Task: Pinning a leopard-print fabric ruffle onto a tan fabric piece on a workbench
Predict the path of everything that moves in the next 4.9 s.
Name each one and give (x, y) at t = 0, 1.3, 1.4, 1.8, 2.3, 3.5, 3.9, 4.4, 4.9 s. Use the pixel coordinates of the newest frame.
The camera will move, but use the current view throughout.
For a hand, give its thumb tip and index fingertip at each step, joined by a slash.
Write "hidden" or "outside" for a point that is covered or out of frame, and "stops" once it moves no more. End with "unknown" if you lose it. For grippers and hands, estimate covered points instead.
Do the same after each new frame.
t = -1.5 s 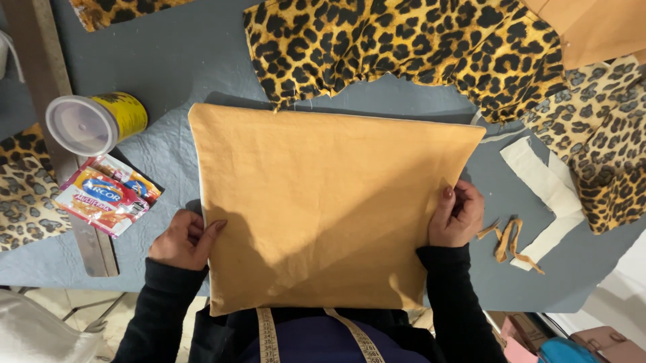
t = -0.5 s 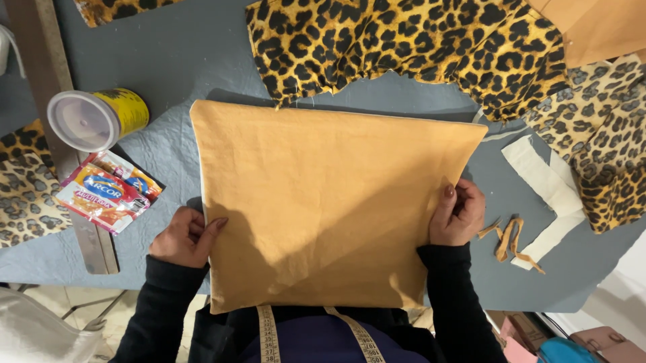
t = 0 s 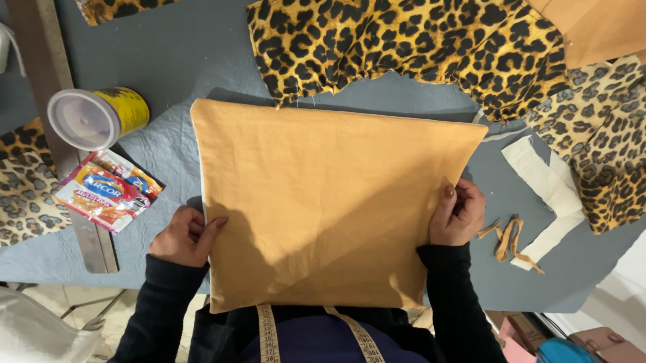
leopard-print fabric ruffle: (406, 40) (368, 119) (337, 170) (331, 187) (302, 183) (317, 146) (320, 155) (323, 141) (333, 127)
left hand: (223, 221)/(202, 226) (205, 95)/(213, 123) (216, 152)/(223, 161) (287, 176)/(294, 171) (422, 162)/(412, 145) (442, 91)/(443, 108) (446, 151)/(461, 129) (441, 140)/(451, 128) (451, 106)/(447, 94)
right hand: (452, 187)/(459, 181) (548, 167)/(542, 158) (432, 185)/(418, 176) (421, 176)/(419, 159) (432, 159)/(436, 145) (470, 115)/(483, 115) (466, 115)/(480, 116) (476, 137)/(469, 119) (477, 133)/(484, 126)

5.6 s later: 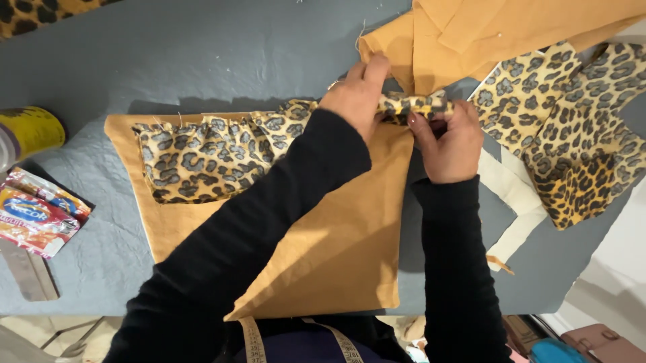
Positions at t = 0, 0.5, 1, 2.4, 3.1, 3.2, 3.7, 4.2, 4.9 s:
leopard-print fabric ruffle: (283, 136) (295, 143) (291, 142) (288, 139) (289, 138) (289, 137) (291, 135) (292, 134) (288, 142)
left hand: (367, 109)/(382, 70) (408, 179)/(398, 131) (395, 193)/(385, 130) (365, 140)/(358, 126) (399, 183)/(387, 135) (401, 185)/(389, 133) (407, 180)/(387, 130) (397, 181)/(383, 139) (387, 151)/(382, 128)
right hand: (415, 117)/(436, 121) (410, 119)/(434, 121) (428, 112)/(445, 110) (399, 140)/(401, 129) (406, 141)/(416, 128) (408, 142)/(419, 129) (406, 143)/(409, 130) (408, 142)/(407, 128) (391, 202)/(411, 193)

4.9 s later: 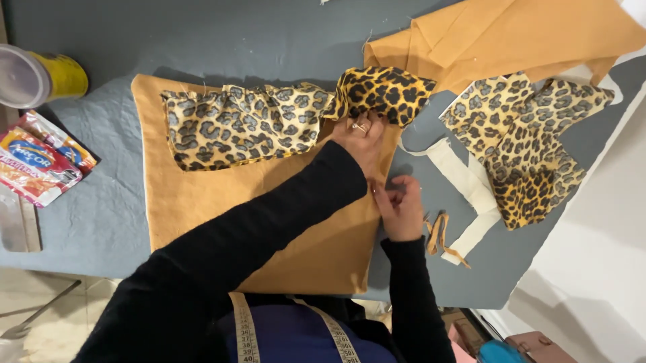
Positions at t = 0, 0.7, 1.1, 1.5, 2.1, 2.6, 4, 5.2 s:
leopard-print fabric ruffle: (298, 118) (298, 117) (298, 117) (297, 117) (297, 117) (302, 129) (226, 193) (252, 202)
left hand: (382, 135)/(381, 116) (382, 171)/(377, 124) (386, 171)/(385, 117) (389, 172)/(377, 124) (376, 157)/(374, 143) (251, 112)/(230, 84) (251, 165)/(240, 106) (182, 172)/(165, 161)
right hand: (378, 187)/(395, 181) (397, 115)/(400, 109) (394, 117)/(401, 110) (398, 118)/(402, 110) (411, 112)/(439, 101) (424, 138)/(413, 149) (260, 150)/(253, 113) (357, 192)/(345, 194)

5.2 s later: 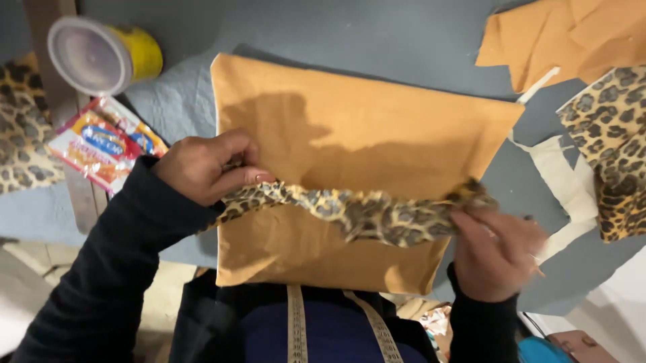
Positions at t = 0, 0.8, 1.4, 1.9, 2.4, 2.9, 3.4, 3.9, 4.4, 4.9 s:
leopard-print fabric ruffle: (343, 212) (363, 196) (377, 172) (362, 153) (367, 145) (349, 142) (350, 130) (341, 131) (328, 129) (319, 136)
tan rectangular fabric panel: (343, 179) (343, 179) (343, 179) (343, 179) (343, 179) (343, 179) (343, 179) (337, 189) stops
left hand: (266, 172)/(246, 159) (374, 194)/(375, 156) (361, 142)/(329, 134) (242, 106)/(240, 106) (244, 114)/(214, 99) (231, 83)/(215, 73) (226, 70)/(214, 62) (228, 77)/(209, 67) (228, 84)/(208, 68) (221, 87)/(220, 77)
right hand: (464, 206)/(452, 210) (455, 182)/(467, 178) (496, 153)/(504, 146) (496, 126)/(507, 125) (245, 108)/(247, 90) (240, 82)/(241, 71) (237, 63)/(248, 55) (223, 66)/(230, 59) (214, 52)/(218, 52) (206, 63)/(214, 61)

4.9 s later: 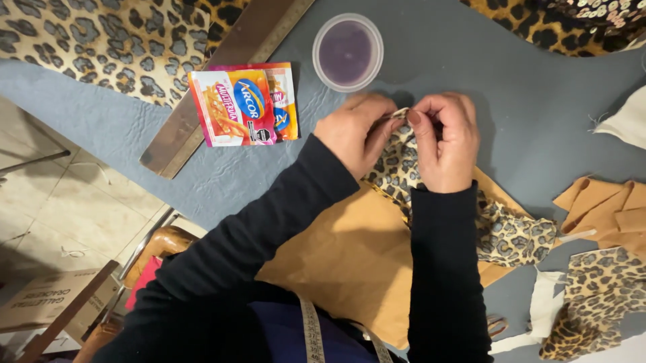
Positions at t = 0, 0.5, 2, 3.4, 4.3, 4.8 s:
left hand: (398, 125)/(396, 114) (397, 119)/(392, 113) (397, 113)/(400, 104) (404, 108)/(405, 101) (403, 111)/(404, 98) (397, 110)/(400, 102)
right hand: (414, 108)/(418, 107) (410, 116)/(422, 114) (397, 104)/(412, 102) (412, 103)/(418, 100) stops

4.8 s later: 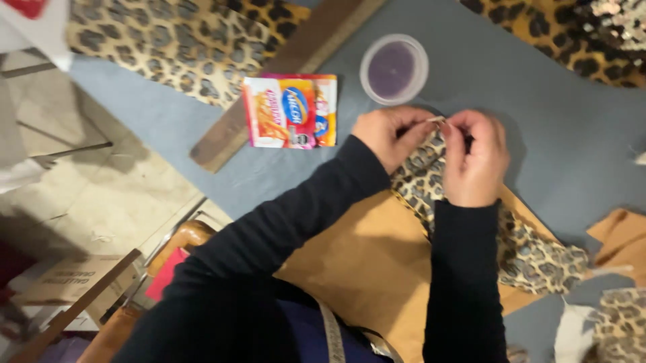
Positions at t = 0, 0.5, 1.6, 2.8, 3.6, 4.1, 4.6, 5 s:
leopard-print fabric ruffle: (503, 237) (480, 221) (492, 228) (509, 231) (512, 232) (512, 233) (505, 236) (528, 251)
tan rectangular fabric panel: (414, 257) (414, 258) (426, 259) (433, 247) (434, 247) (432, 249) (428, 251) (441, 252)
left hand: (432, 127)/(435, 119) (428, 128)/(431, 118) (429, 128)/(431, 126) (433, 127)/(439, 121) (437, 132)/(442, 127) (446, 137)/(449, 137) (437, 141)/(439, 139) (436, 126)/(445, 112)
right hand: (449, 122)/(453, 120) (600, 89)/(601, 80) outside (461, 151)/(461, 145) (465, 148)/(464, 143) (462, 148)/(463, 147) (459, 147)/(462, 146) (474, 175)/(492, 166)

